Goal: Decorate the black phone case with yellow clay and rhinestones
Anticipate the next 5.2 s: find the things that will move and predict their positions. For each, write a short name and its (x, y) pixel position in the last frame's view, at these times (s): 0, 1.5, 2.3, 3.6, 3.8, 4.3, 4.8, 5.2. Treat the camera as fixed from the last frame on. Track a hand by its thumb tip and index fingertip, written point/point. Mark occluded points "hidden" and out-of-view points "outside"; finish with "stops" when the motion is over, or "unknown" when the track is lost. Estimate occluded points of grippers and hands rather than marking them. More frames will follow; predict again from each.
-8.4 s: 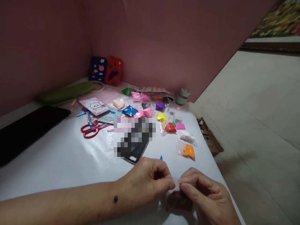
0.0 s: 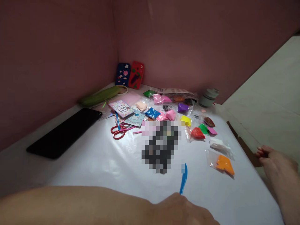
bag of yellow clay: (186, 121) (186, 121) (186, 121) (191, 113) (205, 123) (218, 177) (216, 196) (217, 201)
bag of orange clay: (224, 164) (224, 164) (218, 164) (221, 157) stops

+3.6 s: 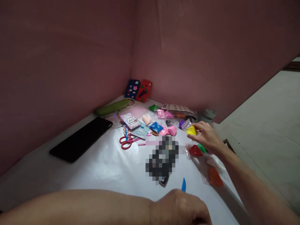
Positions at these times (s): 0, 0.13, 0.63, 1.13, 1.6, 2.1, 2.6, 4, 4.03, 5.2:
bag of yellow clay: (191, 131) (203, 142) (214, 195) (211, 213) (212, 217) (214, 218) (212, 214) (214, 213) (214, 213) (209, 210)
left hand: outside (207, 196)/(202, 200) (203, 188)/(200, 198) (208, 222)/outside outside outside (204, 211)/(204, 218) (199, 202)/(199, 206) (200, 203)/(200, 206) (195, 196)/(201, 201)
right hand: (188, 134)/(189, 130) (201, 146)/(199, 137) (217, 199)/(206, 174) outside outside outside outside (212, 208)/(194, 186) (212, 208)/(194, 185) (207, 201)/(190, 172)

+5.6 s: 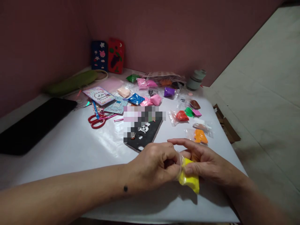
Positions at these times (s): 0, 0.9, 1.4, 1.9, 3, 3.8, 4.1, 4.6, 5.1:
bag of yellow clay: (189, 176) (189, 172) (190, 168) (190, 175) (189, 170) stops
small piece of yellow clay: hidden hidden hidden hidden (182, 153) (182, 149) (187, 139) (183, 141) (179, 141)
left hand: (174, 165)/(177, 173) (176, 163)/(173, 170) (176, 156)/(179, 159) (175, 165)/(174, 169) (189, 156)/(182, 165) (182, 156)/(184, 151) (184, 158)/(184, 158) (181, 154)/(177, 146) (173, 143)/(174, 145)
right hand: (183, 168)/(168, 141) (180, 165)/(167, 141) (183, 164)/(174, 159) (179, 171)/(176, 172) (191, 167)/(181, 147) (184, 150)/(173, 145) (188, 137)/(182, 140) (182, 138)/(182, 145) (181, 143)/(176, 146)

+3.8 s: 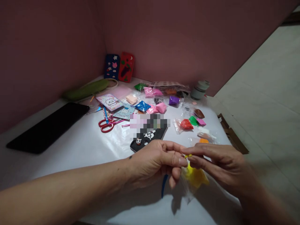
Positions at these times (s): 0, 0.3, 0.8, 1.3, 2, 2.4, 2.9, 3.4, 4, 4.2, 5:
small piece of yellow clay: (188, 156) (193, 146) (189, 149) (185, 148) (183, 151) (181, 152) (182, 151) (182, 147) (181, 149) (182, 149) (182, 147)
left hand: (188, 164)/(190, 159) (190, 166)/(191, 166) (188, 162)/(183, 153) (180, 150)/(180, 152) (179, 151)/(183, 154) (179, 151)/(182, 153) (178, 151)/(182, 151) (175, 148)/(180, 149) (178, 149)/(179, 152) (179, 149)/(177, 151) (178, 146)/(177, 149)
right hand: (190, 158)/(179, 152) (194, 145)/(188, 148) (188, 146)/(187, 152) (187, 150)/(182, 153) (185, 145)/(183, 156) (182, 149)/(183, 156) (183, 147)/(183, 156) (183, 146)/(182, 150) (181, 147)/(182, 155) (183, 144)/(182, 156) (186, 143)/(183, 153)

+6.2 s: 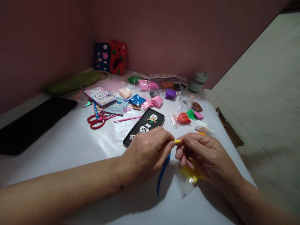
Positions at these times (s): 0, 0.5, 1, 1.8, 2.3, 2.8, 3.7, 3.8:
left hand: (172, 142)/(173, 145) (173, 145)/(173, 145) (172, 142)/(173, 146) (174, 143)/(176, 154) (181, 147)/(179, 155) (180, 150)/(180, 154) (178, 150)/(181, 152) (177, 149)/(181, 151)
right hand: (181, 136)/(178, 147) (178, 140)/(177, 150) (182, 137)/(176, 141) (181, 139)/(176, 136) (179, 141)/(178, 140) stops

